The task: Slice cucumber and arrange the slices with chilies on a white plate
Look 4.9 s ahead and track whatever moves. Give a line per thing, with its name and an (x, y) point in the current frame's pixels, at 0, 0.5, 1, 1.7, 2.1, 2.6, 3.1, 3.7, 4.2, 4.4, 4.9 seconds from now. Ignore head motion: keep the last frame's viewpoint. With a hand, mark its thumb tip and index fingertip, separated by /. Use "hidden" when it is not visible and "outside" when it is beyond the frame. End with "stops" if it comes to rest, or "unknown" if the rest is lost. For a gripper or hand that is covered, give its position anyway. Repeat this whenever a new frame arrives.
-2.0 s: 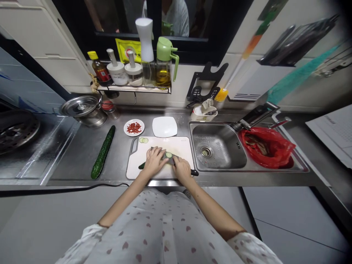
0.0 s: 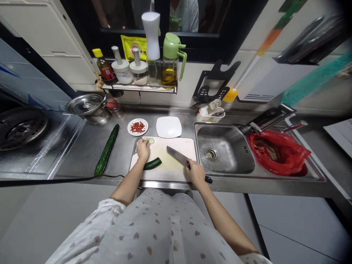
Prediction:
kitchen knife with black handle: (183, 158) (181, 158) (181, 160) (167, 161) (167, 162) (166, 162) (165, 162) (169, 168) (167, 165) (165, 164) (164, 162)
left hand: (149, 143)/(149, 140) (148, 142)/(150, 140) (149, 146)/(148, 144) (158, 162)/(159, 159) (160, 166)/(159, 161) (159, 163)/(160, 158) stops
right hand: (188, 167)/(188, 162) (187, 166)/(186, 162) (184, 163)/(184, 162) (170, 165)/(170, 167) (170, 166)/(171, 169) (170, 167)/(171, 169) (170, 169)/(170, 170) (174, 176)/(172, 176) (171, 172)/(170, 172) (170, 170)/(168, 170) (169, 169)/(167, 169)

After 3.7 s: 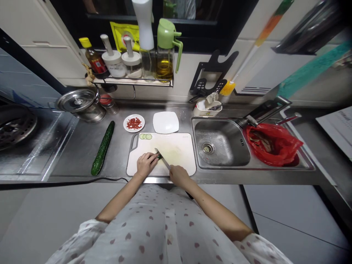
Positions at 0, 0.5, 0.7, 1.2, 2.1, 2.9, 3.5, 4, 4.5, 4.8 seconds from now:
kitchen knife with black handle: (167, 164) (165, 161) (163, 159) (162, 158) (163, 161) (161, 158) (158, 155) (163, 161) (169, 161) (172, 157)
left hand: (157, 158)/(158, 155) (157, 158)/(158, 154) (157, 158)/(158, 154) (157, 158)/(158, 155) (157, 158)/(158, 155) (157, 158)/(158, 155) (157, 158)/(158, 155) (157, 158)/(158, 155) (156, 157)/(156, 153) (154, 155)/(151, 147)
right hand: (172, 171)/(170, 171) (169, 167)/(168, 167) (168, 165)/(166, 165) (167, 165)/(165, 165) (167, 166)/(166, 166) (166, 164)/(165, 164) (163, 161)/(162, 161) (168, 167)/(167, 167) (174, 166)/(173, 167) (176, 163)/(176, 162)

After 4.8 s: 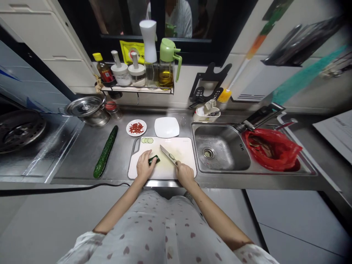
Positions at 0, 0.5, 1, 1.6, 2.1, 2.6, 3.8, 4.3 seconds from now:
kitchen knife with black handle: (173, 161) (177, 165) (179, 162) stops
thin cucumber slice: (172, 156) (171, 157) (164, 147) (152, 141) stops
left hand: (155, 158)/(153, 150) (172, 158)/(171, 155) (162, 146)/(161, 145) (149, 141)/(148, 140) (152, 142)/(150, 140) (154, 144)/(152, 138) stops
right hand: (177, 166)/(177, 165) (177, 170)/(178, 163) (183, 170)/(184, 165) (184, 168)/(184, 163) (184, 167)/(184, 163) stops

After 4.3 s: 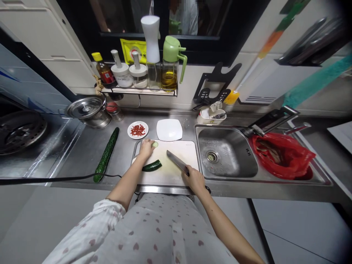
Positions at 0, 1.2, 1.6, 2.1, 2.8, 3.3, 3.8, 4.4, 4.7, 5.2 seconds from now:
kitchen knife with black handle: (183, 166) (177, 164) (169, 167) (167, 167) (165, 167) (168, 173) (168, 172) (164, 167) (161, 162) (166, 170)
left hand: (153, 146)/(155, 142) (159, 167)/(157, 160) (158, 165)/(158, 160) stops
right hand: (185, 172)/(185, 168) (179, 169)/(180, 171) (172, 170)/(173, 172) (169, 171)/(170, 173) (169, 173)/(169, 173) (173, 181)/(172, 181) (174, 180)/(172, 180) (169, 174)/(168, 174) (167, 170)/(165, 169) (170, 176)/(169, 176)

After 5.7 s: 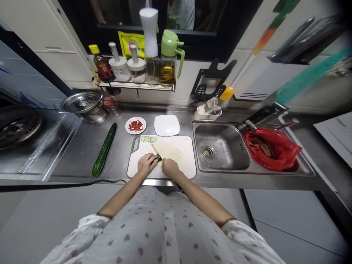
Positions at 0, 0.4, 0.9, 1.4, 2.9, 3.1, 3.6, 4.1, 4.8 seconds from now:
kitchen knife with black handle: (159, 156) (162, 161) (159, 156) (158, 155) (157, 155) (159, 157) (166, 166) (173, 164) (177, 163)
cut length of cucumber: (153, 159) (153, 159) (152, 162) (153, 164) (153, 167) (154, 168) (153, 165) stops
left hand: (157, 160)/(158, 156) (157, 159)/(158, 156) (157, 160)/(158, 156) (157, 160)/(157, 156) (157, 159)/(157, 156) (157, 160)/(157, 156) (157, 160)/(158, 156) (156, 160)/(156, 154) (170, 155)/(168, 153)
right hand: (164, 164)/(163, 163) (166, 167)/(165, 167) (164, 163)/(162, 162) (162, 162)/(161, 161) (162, 161)/(160, 160) (164, 164)/(162, 162) (171, 173)/(169, 172) (178, 169)/(176, 169) (178, 167)/(178, 158)

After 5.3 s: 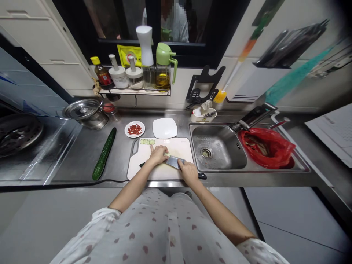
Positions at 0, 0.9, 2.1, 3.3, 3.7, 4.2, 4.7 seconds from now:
kitchen knife with black handle: (179, 164) (180, 162) (181, 161) (177, 158) (175, 157) (172, 162) (165, 162)
cut length of cucumber: (144, 165) (144, 165) (144, 165) (144, 165) (151, 161) (149, 163) (150, 164)
thin cucumber slice: (167, 155) (153, 143) stops
left hand: (168, 156)/(167, 153) (153, 144)/(151, 140) (148, 145)/(147, 144) (154, 145)/(152, 141) (154, 154)/(153, 154) (156, 164)/(154, 158) (155, 160)/(156, 158)
right hand: (180, 168)/(178, 159) (184, 169)/(183, 161) (185, 168)/(184, 161) (179, 161)/(178, 159) (177, 161)/(177, 161) (174, 164)/(174, 165) (167, 166)/(168, 167)

